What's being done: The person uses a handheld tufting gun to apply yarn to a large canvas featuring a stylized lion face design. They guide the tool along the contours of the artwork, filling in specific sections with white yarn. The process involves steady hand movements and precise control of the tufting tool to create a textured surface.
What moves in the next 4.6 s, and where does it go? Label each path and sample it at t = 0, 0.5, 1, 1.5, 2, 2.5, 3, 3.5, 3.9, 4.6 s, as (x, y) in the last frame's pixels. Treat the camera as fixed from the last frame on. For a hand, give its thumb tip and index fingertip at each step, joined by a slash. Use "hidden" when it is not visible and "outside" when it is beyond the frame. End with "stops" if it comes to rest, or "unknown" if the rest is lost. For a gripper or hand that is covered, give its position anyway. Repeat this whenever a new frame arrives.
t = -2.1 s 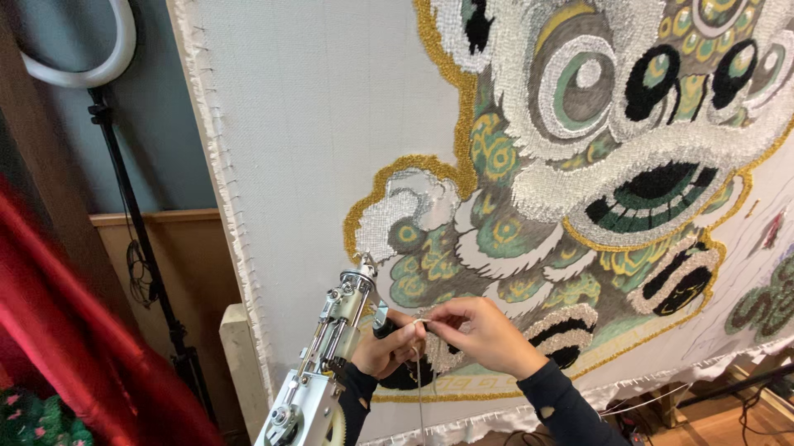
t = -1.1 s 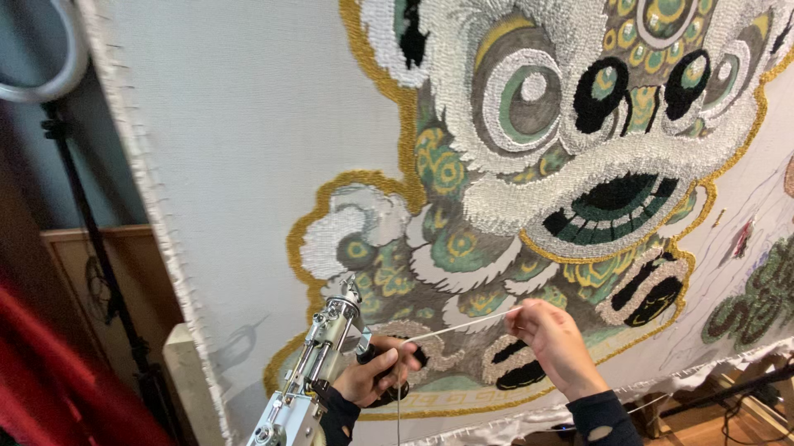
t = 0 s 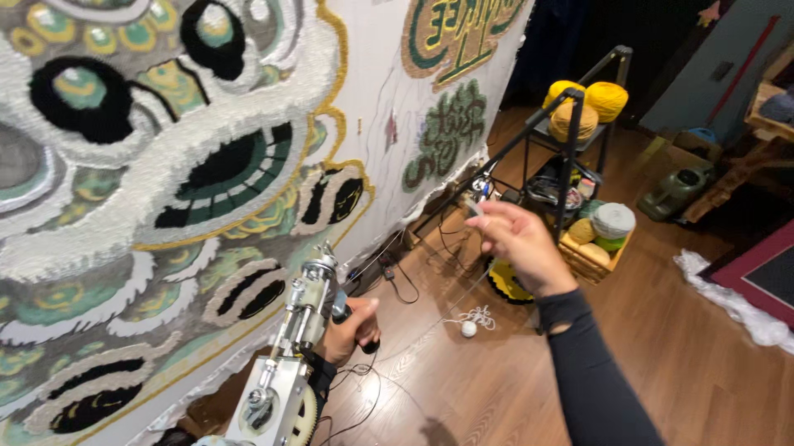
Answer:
tufting gun with pink handle: (280, 369) (438, 386) (445, 386) (473, 388) (481, 375) (500, 331) (514, 290) (507, 260) (507, 263) (498, 274)
white yarn strand: (475, 212) (504, 263) (510, 300) (530, 306) (541, 284) (552, 236) (542, 198) (531, 160) (512, 170) (481, 192)
left hand: (372, 305)/(359, 332) (454, 338)/(435, 329) (429, 335)/(408, 321) (460, 336)/(440, 319) (465, 320)/(444, 307) (485, 280)/(467, 269) (482, 242)/(473, 239) (480, 220)/(465, 220) (491, 220)/(477, 210) (469, 231)/(445, 224)
right hand: (485, 220)/(477, 208) (514, 277)/(501, 274) (522, 311)/(510, 311) (541, 318)/(529, 317) (551, 295)/(539, 288) (559, 245)/(552, 238) (550, 203)/(542, 195) (561, 152)/(538, 146) (529, 146)/(509, 147) (487, 178)/(482, 183)

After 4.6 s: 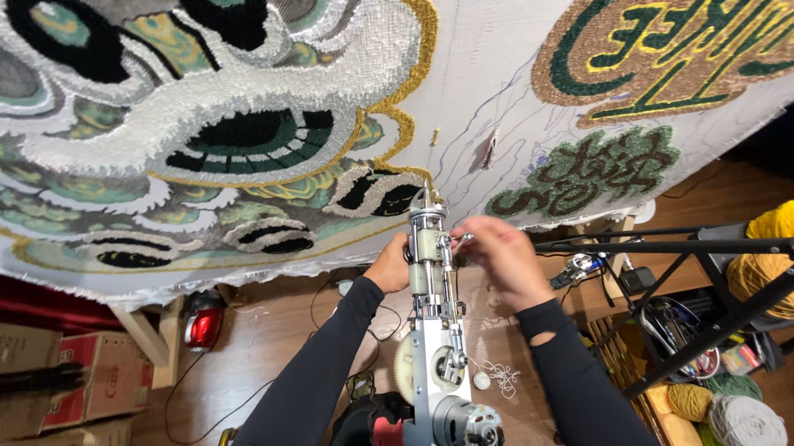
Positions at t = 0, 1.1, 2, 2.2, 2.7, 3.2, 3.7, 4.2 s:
tufting gun with pink handle: (435, 332) (347, 351) (411, 321) (407, 320) (405, 323) (405, 321) (362, 301) (298, 269)
white yarn strand: (457, 239) (577, 193) (423, 247) (417, 246) (406, 242) (393, 238) (393, 209) (398, 197)
left hand: (435, 268)/(422, 243) (347, 263)/(329, 286) (388, 260)/(372, 248) (386, 257)/(370, 248) (383, 261)/(369, 253) (384, 259)/(370, 249) (384, 221)/(384, 225) (407, 208)/(426, 201)
right hand: (474, 227)/(465, 228) (582, 201)/(572, 197) (431, 253)/(420, 251) (426, 252)/(415, 251) (415, 250)/(406, 239) (399, 242)/(403, 237) (421, 194)/(413, 200) (443, 204)/(436, 207)

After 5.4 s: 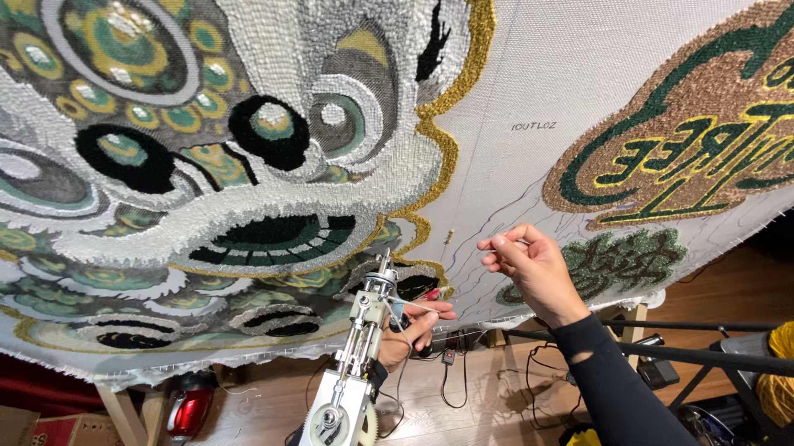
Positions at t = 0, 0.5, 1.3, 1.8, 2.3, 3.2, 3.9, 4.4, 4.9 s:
tufting gun with pink handle: (346, 390) (344, 404) (346, 413) (343, 408) (331, 401) (344, 407) (344, 411) (342, 413) (305, 393)
white yarn strand: (424, 307) (422, 324) (427, 333) (425, 329) (397, 319) (389, 296) (410, 313) (424, 312) (408, 289)
wire yarn threader with red tassel: (437, 290) (441, 311) (418, 297) hidden hidden hidden hidden (427, 321) (507, 351)
left hand: (434, 315)/(447, 311) (439, 336)/(454, 332) (443, 353)/(458, 346) (439, 352)/(454, 343) (428, 350)/(444, 339) (402, 389)/(419, 371) (418, 371)/(435, 350) (435, 353)/(453, 331) (395, 315)/(407, 297)
right hand: (501, 238)/(503, 244) (417, 281)/(408, 273) (411, 287)/(403, 274) (404, 271)/(400, 262) (406, 305)/(400, 294) (398, 281)/(400, 271) (392, 280)/(390, 273) (411, 288)/(405, 290) (465, 300)/(460, 303)

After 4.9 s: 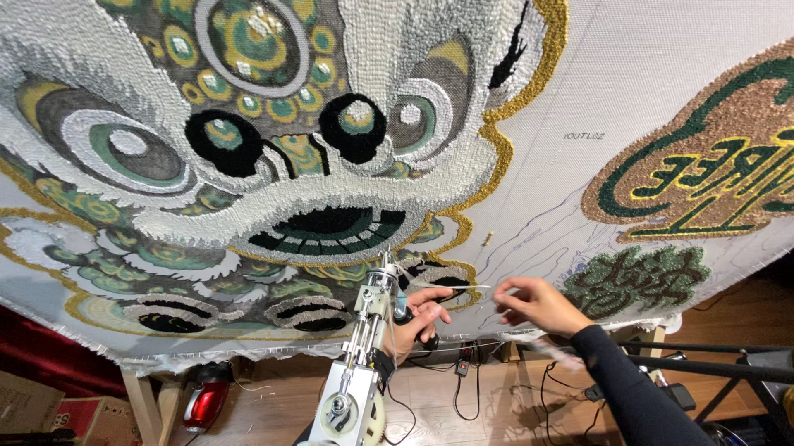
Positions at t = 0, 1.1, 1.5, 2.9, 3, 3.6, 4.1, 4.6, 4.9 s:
tufting gun with pink handle: (351, 378) (357, 382) (334, 384) (341, 395) (341, 399) (391, 362) (434, 334) (433, 327) (419, 325)
white yarn strand: (447, 287) (450, 313) (441, 322) (360, 290) (350, 294) (358, 256) (441, 249) (510, 263) (520, 288)
wire yarn threader with red tassel: (546, 347) (458, 373) (494, 307) (534, 237) (533, 238) (529, 252) stops
left hand: (438, 308)/(449, 293) (442, 317)/(446, 326) (415, 310)/(420, 319) (384, 311)/(368, 323) (362, 305)/(351, 311) (336, 290)/(341, 285) (354, 289)/(339, 296) (340, 290)/(323, 303) (327, 299)/(319, 312)
right hand: (502, 300)/(497, 303) (478, 294)/(477, 301) (552, 263)/(547, 266) (564, 180)/(565, 185) (561, 181)/(562, 186) (403, 298)/(385, 281) (540, 271)/(522, 274) (641, 302)/(625, 306) (648, 313)/(633, 317)

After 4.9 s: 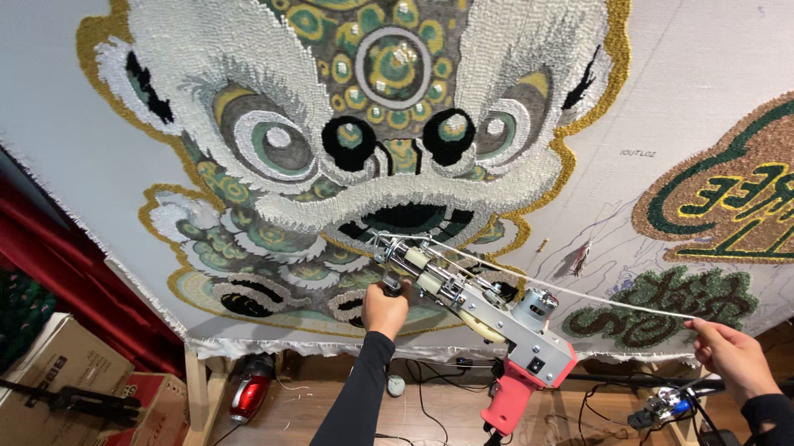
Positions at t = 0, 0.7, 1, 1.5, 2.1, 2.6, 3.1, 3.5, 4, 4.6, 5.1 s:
tufting gun with pink handle: (486, 310) (489, 280) (500, 275) (526, 277) (626, 271) (675, 257) (680, 256) (682, 257) (698, 249) (689, 256) (688, 251)
white yarn strand: (571, 294) (388, 238) (394, 234) (414, 229) (509, 193) (545, 176) (562, 170) (573, 167) (589, 155) (592, 154) (595, 147)
left hand: (408, 281)/(398, 294) (415, 277)/(414, 274) (425, 278)/(425, 279) (445, 278)/(448, 280) (522, 255)/(523, 259) (562, 239)/(563, 248) (571, 235)/(569, 242) (570, 236)/(572, 242) (591, 232)/(586, 233) (590, 233)/(587, 236) (594, 225)/(578, 233)
right hand: (696, 319)/(682, 323) (579, 345)/(562, 326) (552, 314)/(532, 321) (570, 315)/(578, 331) (706, 316)/(639, 324) (765, 307)/(688, 312) (773, 313)/(696, 314) (782, 318)/(699, 316) (789, 318)/(701, 309) (709, 317)/(678, 312) (710, 309)/(675, 310)

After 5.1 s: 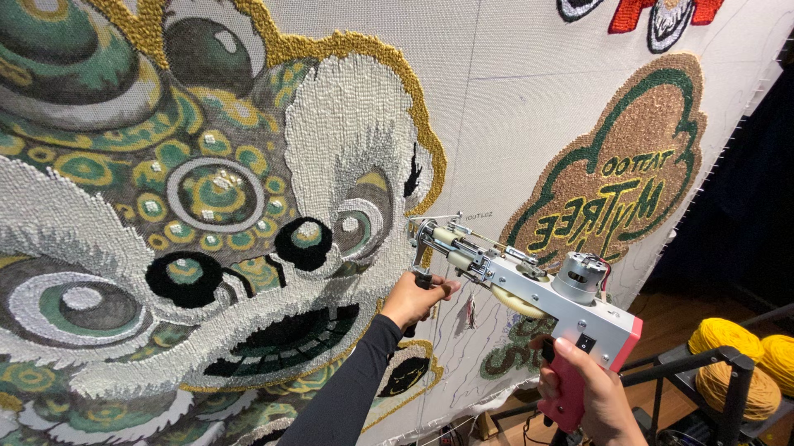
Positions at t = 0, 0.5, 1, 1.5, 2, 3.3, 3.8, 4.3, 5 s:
tufting gun with pink handle: (531, 291) (527, 281) (525, 282) (521, 280) (511, 269) (472, 254) (472, 248) stops
white yarn strand: (434, 218) (437, 211) (435, 215) (433, 213) (427, 208) hidden hidden (412, 180) (412, 178)
left hand: (457, 286)/(448, 295) (452, 277)/(450, 282) (449, 281)/(451, 285) (447, 279)/(447, 284) (442, 272)/(441, 278) (420, 248)/(417, 253) (419, 241)/(419, 245) (421, 235)/(419, 242) (419, 233)/(418, 236)
right hand: (562, 343)/(541, 348) (556, 334)/(529, 339) (552, 332)/(525, 339) (548, 327)/(522, 334) (534, 313)/(512, 324) (475, 297)/(480, 305) (478, 292)/(480, 300) (478, 287)/(478, 292) (478, 283)/(477, 295)

